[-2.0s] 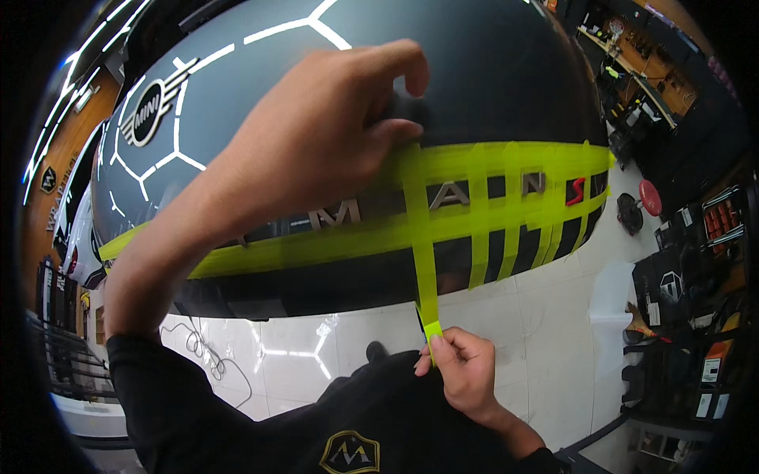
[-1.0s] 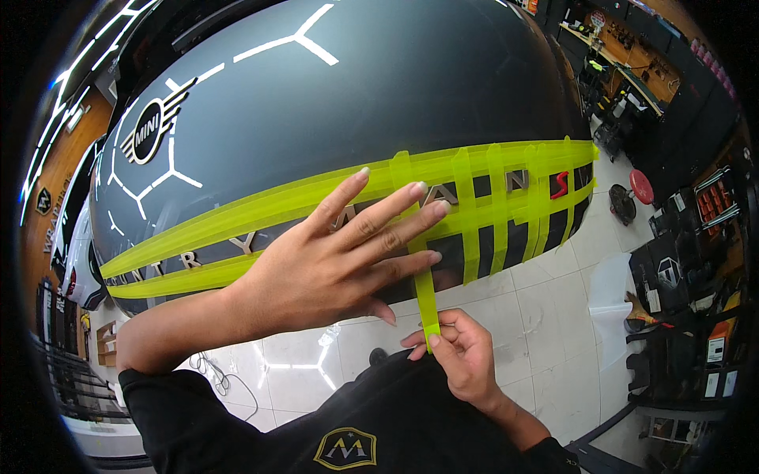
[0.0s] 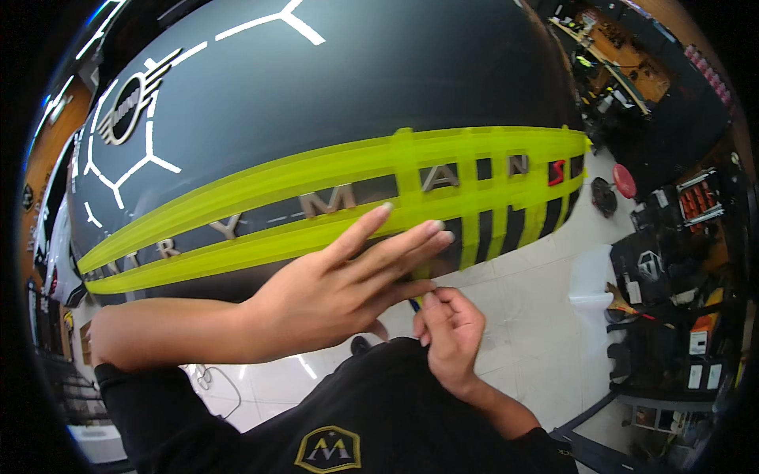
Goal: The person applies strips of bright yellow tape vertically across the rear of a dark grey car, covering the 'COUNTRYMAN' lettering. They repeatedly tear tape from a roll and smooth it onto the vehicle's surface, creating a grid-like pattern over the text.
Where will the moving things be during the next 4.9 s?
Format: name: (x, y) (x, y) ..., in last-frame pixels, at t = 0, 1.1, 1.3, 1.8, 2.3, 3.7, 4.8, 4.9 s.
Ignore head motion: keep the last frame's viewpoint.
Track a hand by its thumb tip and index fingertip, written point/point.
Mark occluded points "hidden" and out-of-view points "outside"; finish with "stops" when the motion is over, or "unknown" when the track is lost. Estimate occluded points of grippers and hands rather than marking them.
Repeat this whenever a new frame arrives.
roll of bright yellow tape: (420, 307) (378, 346) (358, 357) (366, 351) (400, 356) (390, 344) (404, 406) (415, 402)
left hand: (374, 340)/(435, 291) (354, 369)/(356, 332) (362, 380)/(366, 335) (361, 365)/(354, 338) (383, 365)/(388, 350) (376, 354)/(371, 335) (368, 375)/(364, 372) (378, 379)/(370, 379)
right hand: (427, 297)/(417, 302) (366, 370)/(376, 341) (353, 382)/(362, 352) (361, 376)/(365, 346) (394, 379)/(394, 351) (378, 359)/(378, 348) (420, 434)/(408, 422) (427, 425)/(418, 414)

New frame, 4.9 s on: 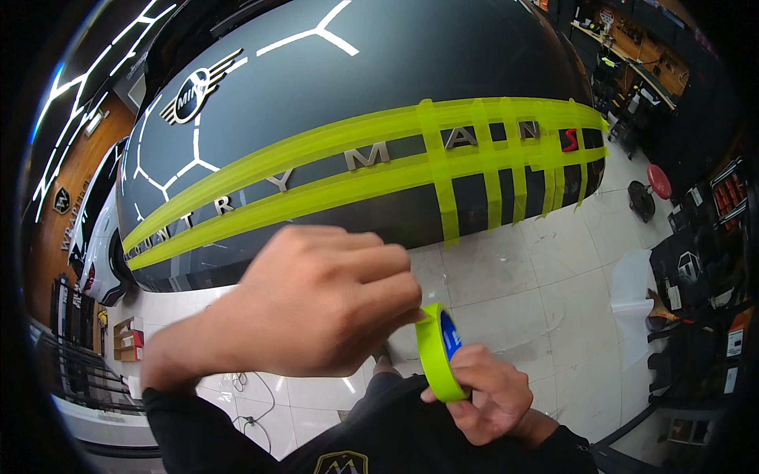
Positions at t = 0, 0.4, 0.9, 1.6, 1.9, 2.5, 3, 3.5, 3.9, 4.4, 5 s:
roll of bright yellow tape: (441, 352) (445, 328) (464, 363) (445, 339) (450, 352) (430, 365) (435, 318) (449, 321) (442, 318) (440, 314) (436, 313)
left hand: (404, 318)/(394, 309) (369, 277)/(362, 277) (384, 180)/(373, 176) (362, 76)/(350, 91) (344, 91)/(330, 89) (328, 67)/(312, 84) (387, 91)/(369, 97) (402, 99)/(390, 98) (399, 103)/(380, 99) (398, 107)/(374, 105) (399, 112)/(373, 104)
right hand: (454, 390)/(444, 374) (450, 359)/(453, 339) (469, 406)/(463, 379) (448, 336)/(432, 342) (449, 356)/(434, 358) (438, 386)/(418, 377) (441, 338)/(429, 337) (454, 341)/(443, 339) (448, 337)/(438, 337) (444, 333)/(435, 335) (441, 332)/(431, 333)

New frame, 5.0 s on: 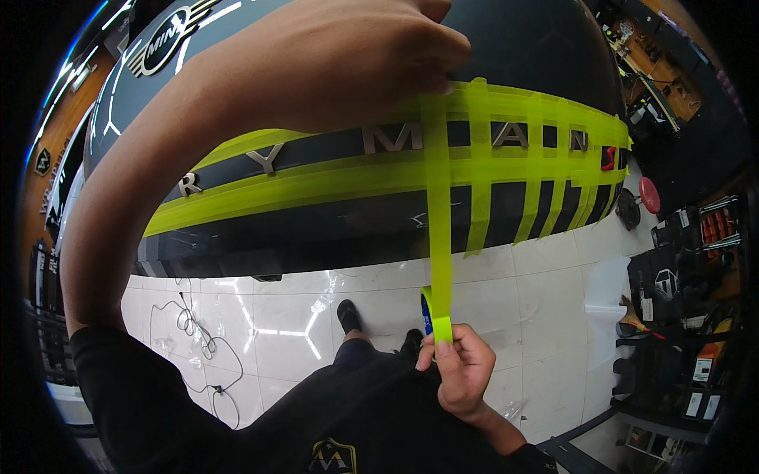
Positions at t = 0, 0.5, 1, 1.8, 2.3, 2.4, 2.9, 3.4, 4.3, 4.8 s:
roll of bright yellow tape: (436, 320) (435, 320) (436, 316) (435, 309) (434, 331) (436, 330) (433, 298) (439, 288) (427, 283) (411, 291)
left hand: (452, 88)/(413, 70) (448, 92)/(414, 69) (454, 83)/(428, 48) (404, 241)/(456, 159) (395, 299)/(462, 218) unknown
right hand: (441, 342)/(429, 340) (439, 342)/(426, 340) (440, 338)/(428, 336) (438, 324)/(425, 324) (444, 349)/(426, 349) (446, 349)/(428, 347) (447, 312)/(430, 304) (453, 290)/(444, 285) (436, 271)/(436, 281) (423, 266)/(422, 272)

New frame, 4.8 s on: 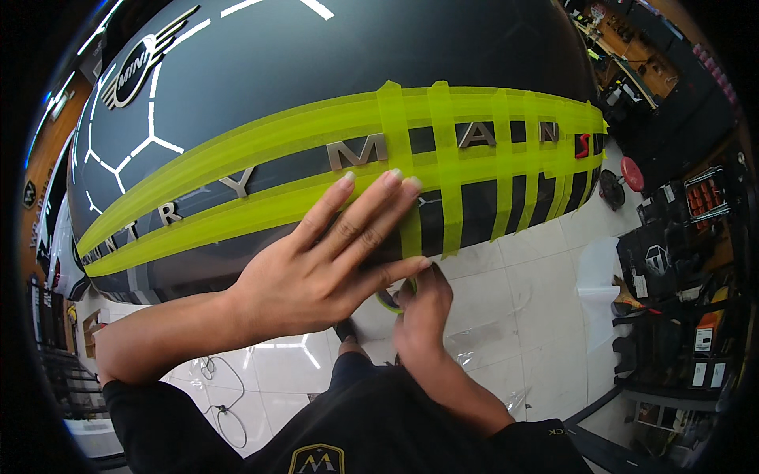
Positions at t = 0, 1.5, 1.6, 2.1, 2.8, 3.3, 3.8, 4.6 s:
roll of bright yellow tape: (397, 294) (408, 346) (400, 345) (348, 357) (359, 342) (365, 358) (388, 341) (384, 326)
left hand: (369, 274)/(432, 259) (395, 352)/(396, 345) (388, 349)/(385, 347) (326, 355)/(314, 353) (321, 71)/(308, 71) (324, 93)/(303, 97) (305, 108)/(303, 109) (329, 112)/(320, 106)
right hand: (407, 269)/(407, 274) (402, 369)/(406, 347) (393, 363)/(397, 345) (356, 373)/(359, 367) (359, 337)/(384, 278) (368, 379)/(375, 341) (380, 355)/(370, 320) (389, 351)/(379, 317)

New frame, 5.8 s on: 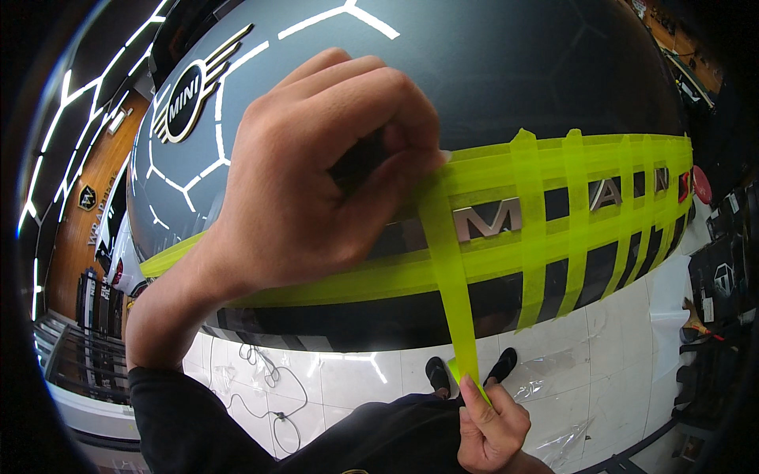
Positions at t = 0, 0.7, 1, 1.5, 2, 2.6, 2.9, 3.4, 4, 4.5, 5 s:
roll of bright yellow tape: (467, 380) (462, 379) (461, 378) (452, 374) (454, 388) (460, 388) (467, 385) (466, 361) (463, 346) (462, 350) (459, 351)
left hand: (413, 153)/(412, 151) (416, 149)/(413, 149) (414, 118)/(424, 103) (418, 320)/(445, 201) (412, 378)/(477, 300) (434, 380)/(475, 298) (451, 399)/(479, 312) (437, 380)/(484, 322) (437, 384)/(484, 321) (433, 373)/(479, 327) (427, 369)/(475, 329)
right hand: (462, 409)/(465, 376) (465, 404)/(462, 375) (462, 405)/(460, 372) (461, 394)/(459, 359) (461, 400)/(466, 367) (477, 399)/(515, 345) (492, 392)/(510, 365) (491, 348)/(502, 327) (472, 336)/(468, 333) (473, 336)/(458, 331) (477, 330)/(466, 334)

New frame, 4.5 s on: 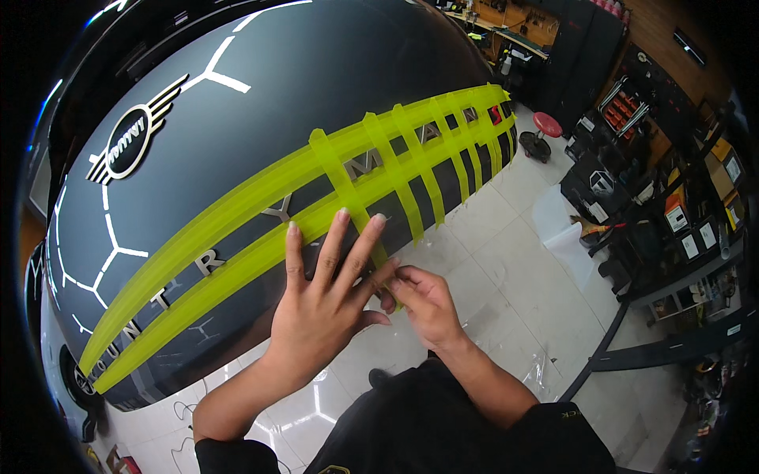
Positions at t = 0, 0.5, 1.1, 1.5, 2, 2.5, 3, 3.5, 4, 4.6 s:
roll of bright yellow tape: (391, 296) (390, 298) (398, 349) (422, 338) (446, 320) (454, 321) (449, 333) (452, 333) (462, 320) (472, 310)
left hand: (381, 322)/(394, 263) (374, 323)/(392, 267) (380, 316)/(387, 270) (413, 366)/(400, 330) (458, 343)/(448, 309) (456, 338)/(450, 313) (459, 353)/(444, 327) (445, 354)/(438, 334) (446, 339)/(439, 321) (449, 334)/(451, 322)
right hand: (393, 280)/(381, 285) (394, 276)/(388, 283) (400, 328)/(398, 337) (424, 351)/(417, 336) (455, 344)/(441, 317) (462, 342)/(445, 321) (455, 349)/(439, 331) (459, 348)/(441, 333) (472, 334)/(455, 302) (477, 336)/(458, 307)

